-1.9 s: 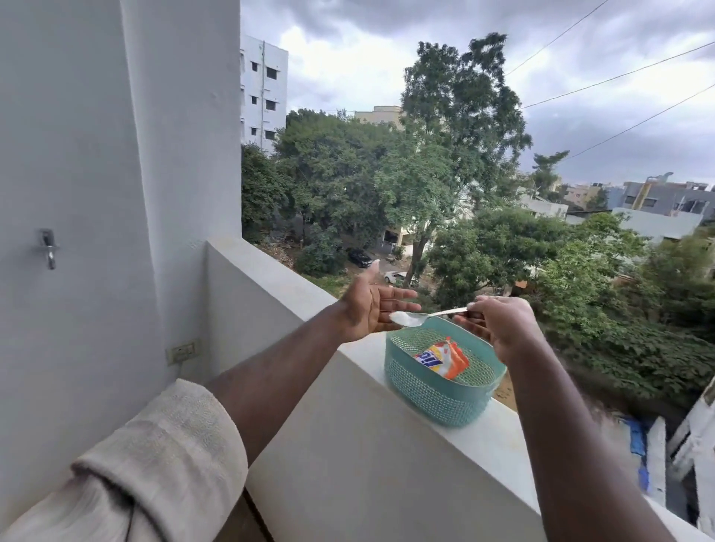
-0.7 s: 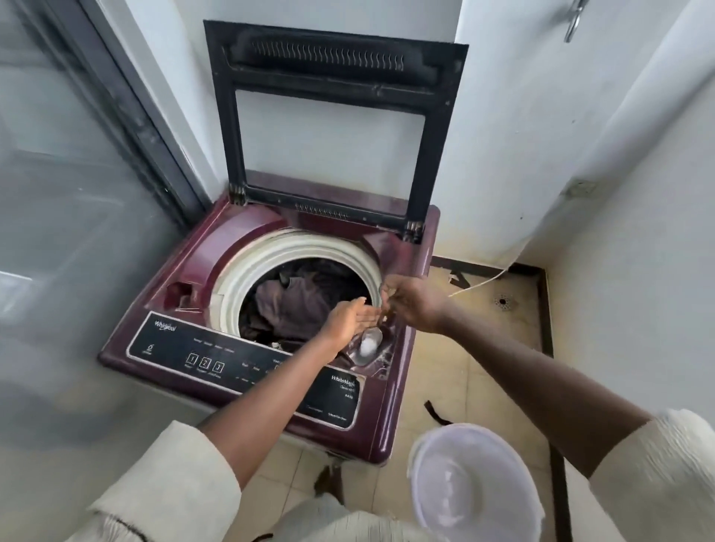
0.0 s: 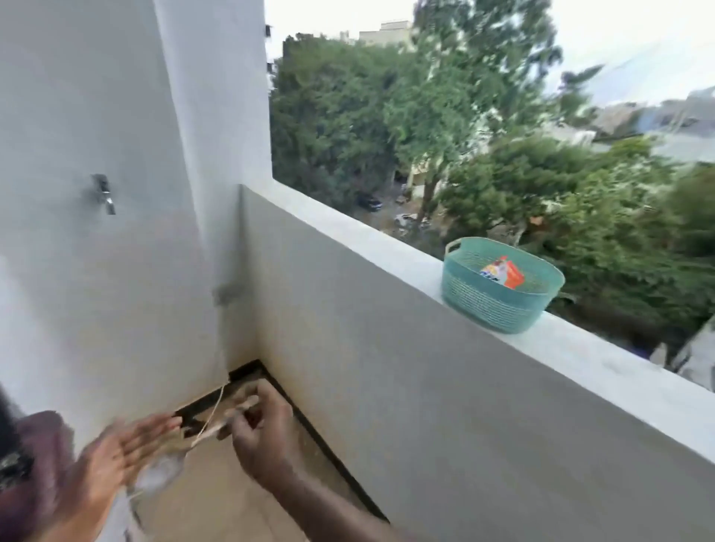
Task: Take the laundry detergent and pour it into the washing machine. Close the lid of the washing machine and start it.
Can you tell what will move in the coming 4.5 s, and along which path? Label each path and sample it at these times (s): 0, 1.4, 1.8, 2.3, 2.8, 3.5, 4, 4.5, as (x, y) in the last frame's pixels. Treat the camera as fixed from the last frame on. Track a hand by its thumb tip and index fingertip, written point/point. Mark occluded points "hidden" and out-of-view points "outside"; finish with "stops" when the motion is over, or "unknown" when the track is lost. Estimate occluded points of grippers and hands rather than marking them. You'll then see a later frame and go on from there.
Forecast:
small metal spoon: (192, 444) (529, 253) hidden hidden hidden hidden hidden hidden
washing machine lid with glass window: (7, 436) (7, 436) (7, 436) (7, 436) (7, 436) (7, 436) (7, 436) outside
left hand: (126, 414)/(168, 404) (501, 265)/(500, 256) (501, 267)/(511, 253) (450, 256)/(441, 225) (214, 285)/(201, 250) outside outside outside
right hand: (236, 416)/(228, 409) (541, 245)/(538, 237) (518, 262)/(522, 261) (509, 241)/(523, 236) (255, 270)/(276, 243) outside outside outside

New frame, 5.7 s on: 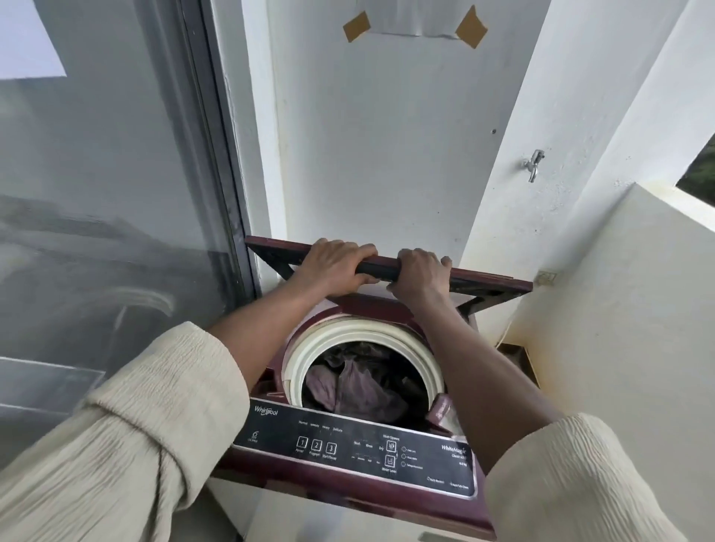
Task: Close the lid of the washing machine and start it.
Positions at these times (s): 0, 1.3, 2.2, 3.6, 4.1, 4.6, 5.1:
washing machine lid with glass window: (380, 285) (367, 347) stops
left hand: (378, 275)/(371, 253) (348, 397)/(334, 409) (294, 481)/(304, 438) (336, 385)/(331, 366) (324, 384)/(325, 370) stops
right hand: (398, 277)/(402, 265) (375, 416)/(373, 411) (431, 403)/(439, 390) (393, 397)/(399, 385) (399, 405)/(400, 385) stops

